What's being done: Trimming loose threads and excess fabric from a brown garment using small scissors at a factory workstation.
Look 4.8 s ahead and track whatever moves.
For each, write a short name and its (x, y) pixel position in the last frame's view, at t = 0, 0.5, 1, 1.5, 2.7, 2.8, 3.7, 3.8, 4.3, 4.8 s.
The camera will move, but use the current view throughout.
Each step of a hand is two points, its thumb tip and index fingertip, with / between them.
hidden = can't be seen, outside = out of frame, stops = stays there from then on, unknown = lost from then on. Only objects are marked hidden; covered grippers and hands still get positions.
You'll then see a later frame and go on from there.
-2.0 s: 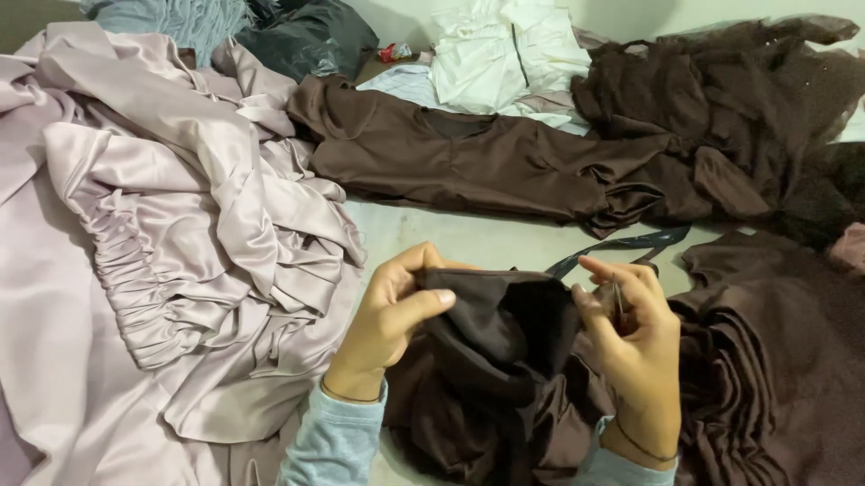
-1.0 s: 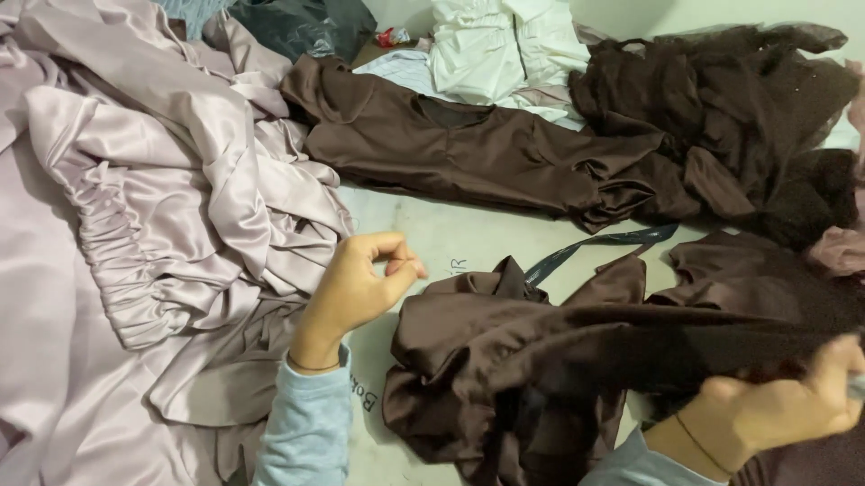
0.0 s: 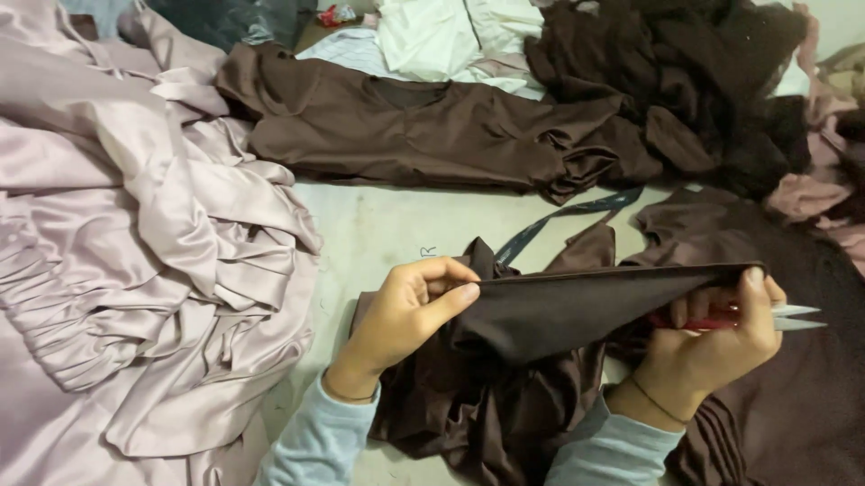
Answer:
brown satin garment: (514, 358) (470, 359) (478, 362) (488, 349) (459, 362) (457, 366) (459, 375) stops
small red-handled thread snips: (750, 319) (576, 295) (616, 299) (682, 280) (527, 300) (522, 302) (524, 299) (524, 299) (516, 295) (530, 302)
left hand: (475, 290)/(480, 287) (444, 295)/(453, 296) (446, 292)/(451, 286) (437, 276)/(437, 271) (435, 279)/(382, 288) (439, 284)/(390, 296) (454, 295)/(406, 307) (457, 297)/(404, 309) (461, 301)/(407, 311) (455, 292)/(409, 300)
right hand: (751, 276)/(740, 292) (527, 288)/(520, 242) (572, 275)/(576, 272) (654, 246)/(650, 269) (492, 296)/(506, 266) (483, 302)/(501, 274) (497, 297)/(512, 276) (495, 298)/(513, 279) (498, 292)/(509, 281) (502, 297)/(520, 271)

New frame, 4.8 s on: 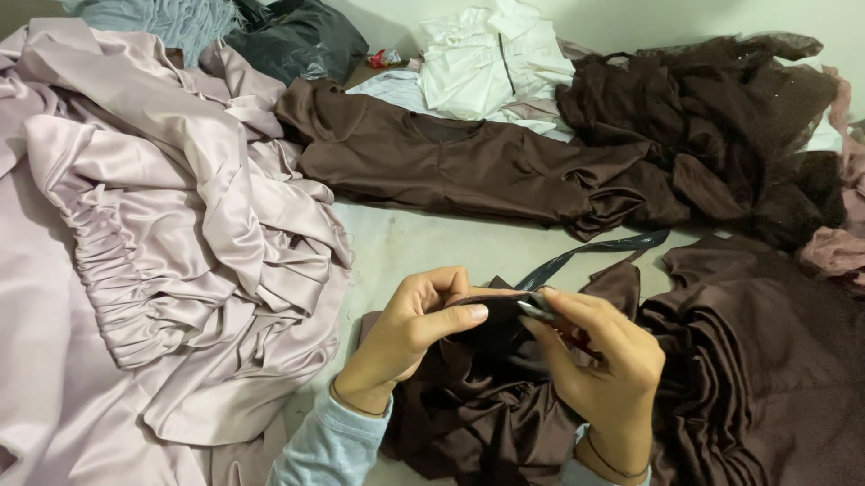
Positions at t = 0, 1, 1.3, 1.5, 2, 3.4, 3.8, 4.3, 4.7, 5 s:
brown satin garment: (489, 386) (491, 380) (494, 382) (493, 384) (487, 386) (488, 390) (497, 393) (500, 388) (507, 391) (519, 377)
small red-handled thread snips: (557, 325) (572, 321) (582, 315) (575, 316) (553, 327) (534, 324) (535, 323) (525, 323) (584, 339) (729, 346)
left hand: (486, 308)/(441, 313) (493, 312)/(483, 305) (492, 314)/(491, 306) (501, 319)/(502, 315) (492, 307)/(500, 302) (487, 302)/(490, 302) (490, 300)/(492, 305) (485, 298)/(490, 304) (494, 304)/(501, 301) (449, 295)/(470, 271)
right hand: (529, 319)/(548, 294) (535, 303)/(536, 307) (546, 298)/(547, 308) (537, 298)/(538, 307) (519, 324)/(533, 280) (514, 327)/(521, 305) (512, 327)/(521, 309) (512, 325)/(523, 312) (526, 314)/(537, 323) (660, 292)/(668, 309)

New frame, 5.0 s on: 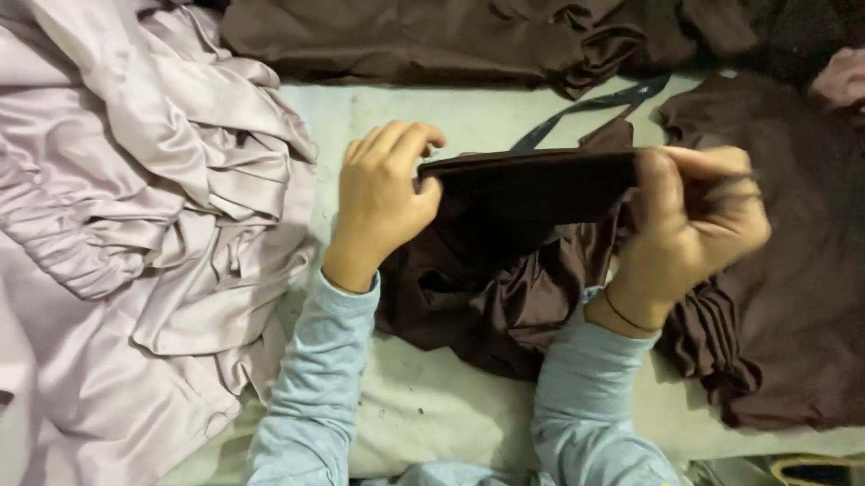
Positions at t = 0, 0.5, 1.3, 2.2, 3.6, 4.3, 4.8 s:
brown satin garment: (500, 257) (496, 259) (473, 281) (473, 281) (478, 277) (480, 286) (483, 279)
small red-handled thread snips: (723, 196) (722, 179) (570, 209) (510, 221) (546, 213) (569, 212) (589, 189)
left hand: (420, 181)/(439, 150) (421, 187)/(414, 182) (453, 199)/(435, 196) (456, 202)/(464, 168) (460, 204)/(474, 184) (471, 212)/(469, 190) (458, 197)/(459, 178)
right hand: (653, 144)/(660, 163) (668, 133)/(673, 148) (537, 204)/(556, 161) (499, 219)/(508, 212) (510, 207)/(533, 180) (517, 216)/(527, 221) (580, 201)/(573, 126)

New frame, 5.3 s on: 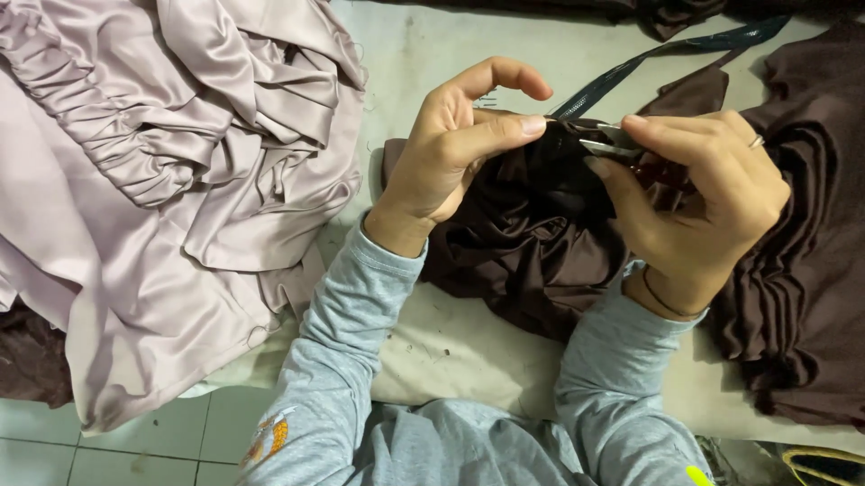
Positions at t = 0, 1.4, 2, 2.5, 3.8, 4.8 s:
small red-handled thread snips: (632, 153) (609, 142) (602, 141) (611, 149) (607, 137) (666, 141)
left hand: (541, 122)/(543, 99) (550, 123)/(554, 101) stops
right hand: (588, 147)/(630, 126) (584, 142)/(614, 125) (591, 140)/(611, 129) (580, 147)/(610, 126) (588, 138)/(610, 120) (615, 136)/(652, 89)

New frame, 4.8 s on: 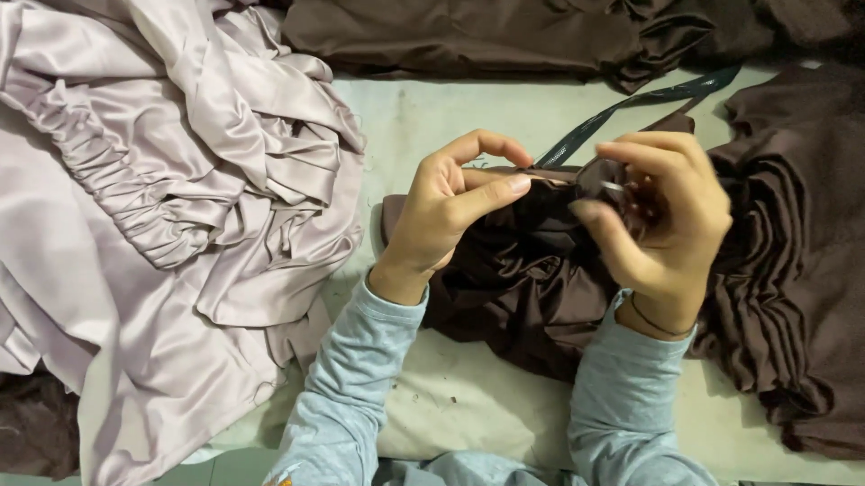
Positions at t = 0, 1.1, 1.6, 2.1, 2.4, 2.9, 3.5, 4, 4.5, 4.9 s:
brown satin garment: (530, 270) (561, 250) (582, 266) (605, 282) (592, 264) (573, 262) (553, 263) (557, 283) stops
small red-handled thread snips: (622, 193) hidden hidden hidden hidden (864, 228) (747, 142) (674, 214) (657, 244) (626, 239)
left hand: (526, 181)/(526, 167) (478, 173)/(492, 161) (507, 172)/(510, 164) (593, 242)/(592, 247) (518, 188)/(511, 206) (548, 213)/(542, 223) (516, 172)/(503, 149) (533, 195)/(535, 186) (546, 229)/(545, 225) (536, 212)/(543, 224)
right hand: (577, 192)/(603, 150) (855, 188)/(811, 253) unknown

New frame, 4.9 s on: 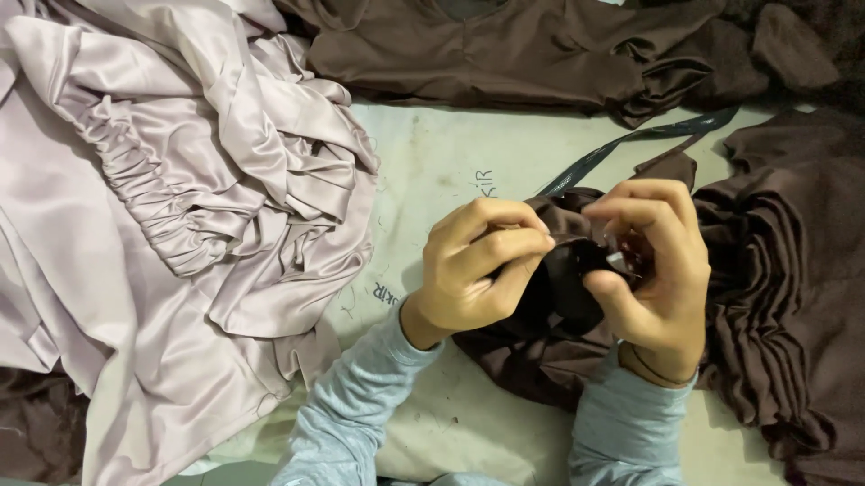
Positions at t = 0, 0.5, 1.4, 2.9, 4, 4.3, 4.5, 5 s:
small red-handled thread snips: (626, 258) (619, 264) (612, 271) (642, 267) (623, 259) (624, 256) (619, 259) (617, 250)
left hand: (541, 230)/(548, 242) (528, 244)/(556, 260) (540, 252)/(558, 267) (540, 236)/(539, 219) (545, 232)/(546, 199) stops
right hand: (595, 280)/(589, 214) (576, 268)/(598, 211) (570, 279)/(585, 253) (589, 247)/(595, 258) (573, 238)/(584, 236) (582, 229)/(584, 239) (577, 244)/(580, 242) (580, 231)/(576, 242)

